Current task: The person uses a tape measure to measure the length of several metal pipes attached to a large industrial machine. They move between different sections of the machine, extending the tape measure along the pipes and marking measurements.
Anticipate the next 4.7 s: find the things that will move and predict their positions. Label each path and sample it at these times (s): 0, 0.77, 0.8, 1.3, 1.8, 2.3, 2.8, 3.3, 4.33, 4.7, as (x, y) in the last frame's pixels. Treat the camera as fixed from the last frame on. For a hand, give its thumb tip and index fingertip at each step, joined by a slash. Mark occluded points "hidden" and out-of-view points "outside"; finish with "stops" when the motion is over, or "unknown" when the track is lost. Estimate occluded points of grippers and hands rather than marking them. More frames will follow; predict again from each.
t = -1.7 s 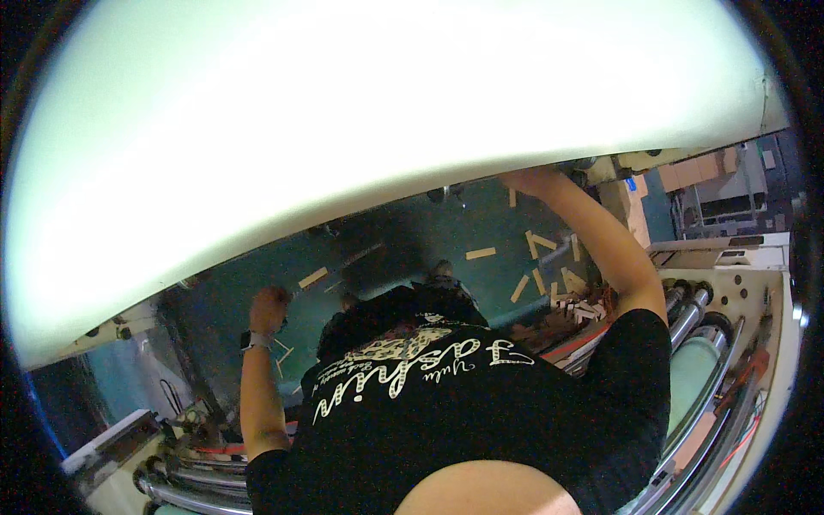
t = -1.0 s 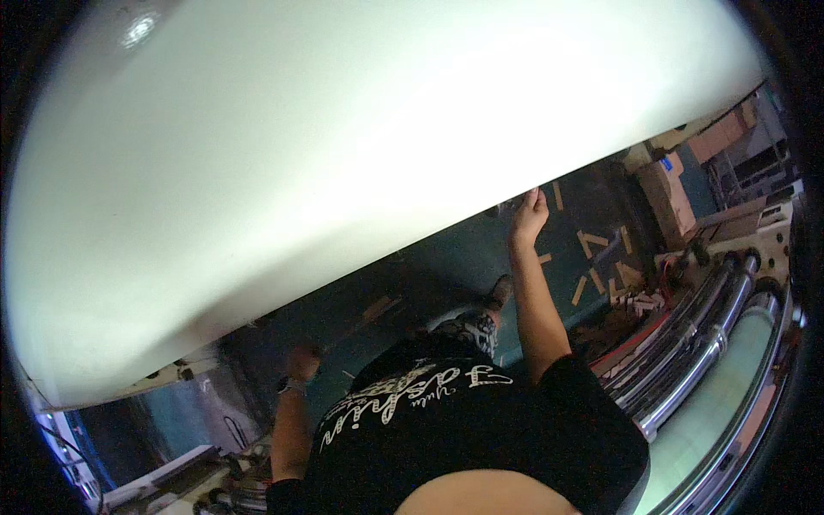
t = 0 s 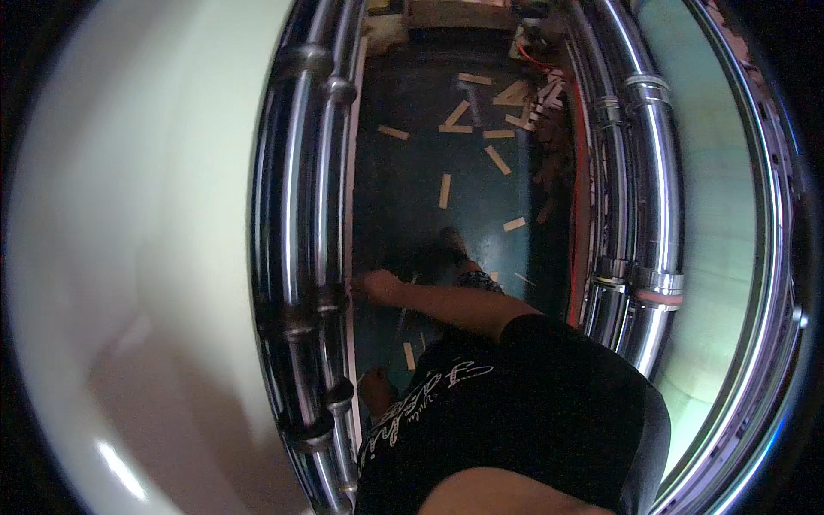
green tape measure: (382, 390) (380, 333) (383, 329) hidden hidden hidden hidden hidden (408, 389) (407, 395)
thin small hex key: (350, 286) (452, 274) (455, 279) (490, 345) hidden hidden hidden hidden (555, 365) hidden
left hand: (384, 369)/(381, 375) (382, 318)/(381, 313) (384, 320)/(382, 313) (394, 379)/(382, 356) (413, 402)/(422, 394) (413, 368)/(421, 365) (413, 352)/(418, 347) (385, 374)/(387, 369) (419, 366)/(415, 366) (423, 382)/(420, 384)
right hand: (362, 291)/(357, 285) (459, 288)/(453, 278) (467, 299)/(459, 289) (514, 365)/(489, 355) (527, 391)/(517, 378) (520, 360)/(509, 358) (490, 358)/(469, 340) (418, 356)/(425, 349) (537, 373)/(538, 371) (533, 407)/(538, 407)

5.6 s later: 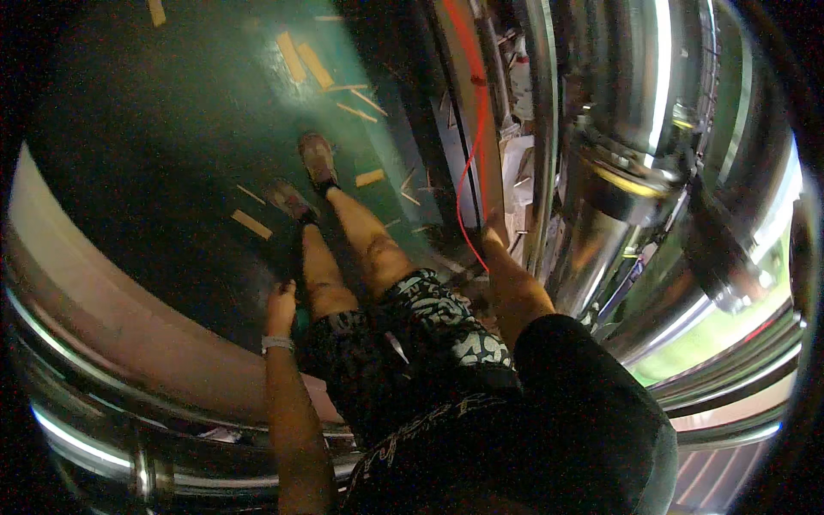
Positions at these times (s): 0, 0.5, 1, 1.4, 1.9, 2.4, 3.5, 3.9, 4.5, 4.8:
green tape measure: (300, 317) (288, 324) (447, 334) (467, 414) (657, 347) (568, 169) (555, 192) (524, 150) (594, 78) (570, 105)
silver L-shaped hex key: hidden (412, 231) (508, 232) (687, 243) (567, 394) hidden hidden (518, 340) (492, 262) (495, 257)
left hand: (292, 281)/(289, 288) (299, 276)/(293, 279) (575, 300)/(511, 194) (635, 310)/(568, 250) (563, 273)/(549, 271) (561, 218)/(552, 216) (559, 225)/(553, 225) (526, 205)/(518, 201) (498, 176)/(495, 156) (491, 170)/(490, 149)
right hand: (488, 221)/(492, 222) (419, 245)/(418, 249) (500, 278)/(492, 272) (649, 296)/(663, 275) (564, 390)/(559, 395) unknown

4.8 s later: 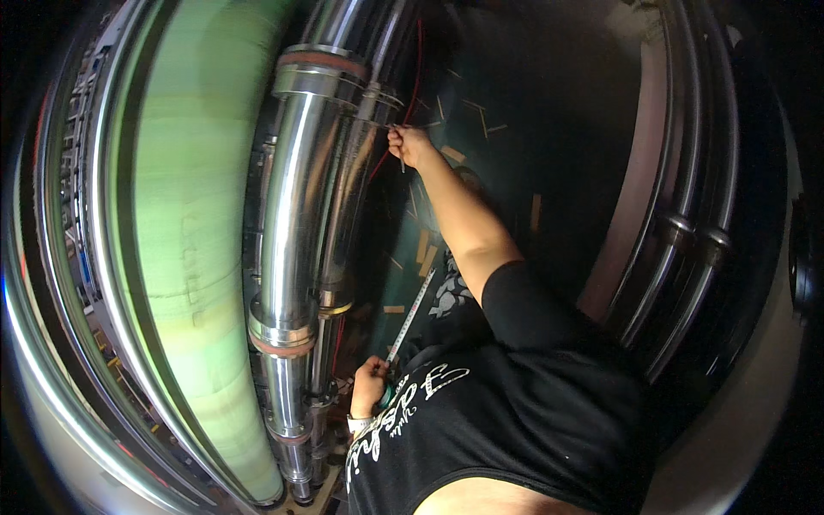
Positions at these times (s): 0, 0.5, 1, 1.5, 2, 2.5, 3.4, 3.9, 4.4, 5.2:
green tape measure: (384, 393) (384, 388) (390, 386) (396, 383) (419, 342) (506, 210) (533, 197) (546, 184) (541, 183) (539, 188)
silver L-shaped hex key: (400, 152) (404, 169) (395, 117) (274, 64) (297, 40) hidden hidden hidden hidden hidden
left hand: (387, 364)/(386, 369) (388, 365)/(387, 368) (393, 356)/(391, 360) (395, 358)/(394, 357) (414, 331)/(416, 326) (475, 202)/(477, 202) (504, 199)/(509, 200) (517, 189)/(523, 191) (512, 189)/(516, 190) (512, 191)/(517, 194)
right hand: (395, 126)/(393, 129) (393, 135)/(390, 143) (390, 78)/(383, 86) (277, 52)/(277, 49) (306, 34)/(310, 35) (305, 59)/(313, 60) (289, 78)/(293, 79) (286, 75)/(288, 85) (286, 53)/(278, 71) (292, 58)/(282, 71)

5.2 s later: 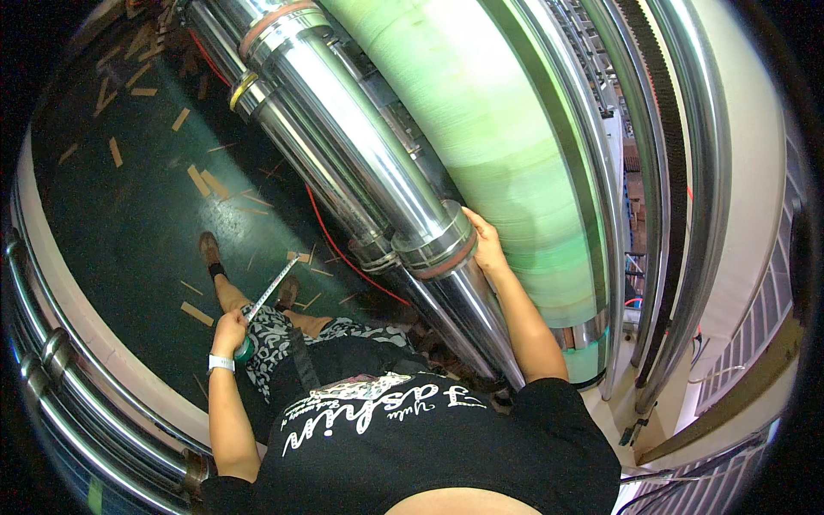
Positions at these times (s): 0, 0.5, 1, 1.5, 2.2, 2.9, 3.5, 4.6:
green tape measure: (242, 348) (240, 347) (245, 341) (248, 333) (247, 332) (304, 336) (368, 313) (350, 282)
silver L-shaped hex key: hidden hidden hidden hidden hidden hidden (494, 244) (467, 214)
steel shaft collar with red ring: (436, 243) (436, 243) (436, 243) (436, 243) (436, 243) (436, 243) (434, 246) (403, 178)
left hand: (245, 320)/(240, 323) (243, 319)/(239, 322) (250, 310)/(246, 312) (251, 304)/(248, 305) (251, 304)/(250, 308) (342, 288)/(333, 296) (403, 276)/(387, 278) (357, 228)/(360, 238)
right hand: (463, 224)/(459, 209) (462, 230)/(462, 206) (458, 229)/(454, 208) (459, 226)/(453, 207) (460, 209)/(446, 214) (456, 217)/(444, 215) (490, 254)/(478, 239) (467, 225)/(458, 228)

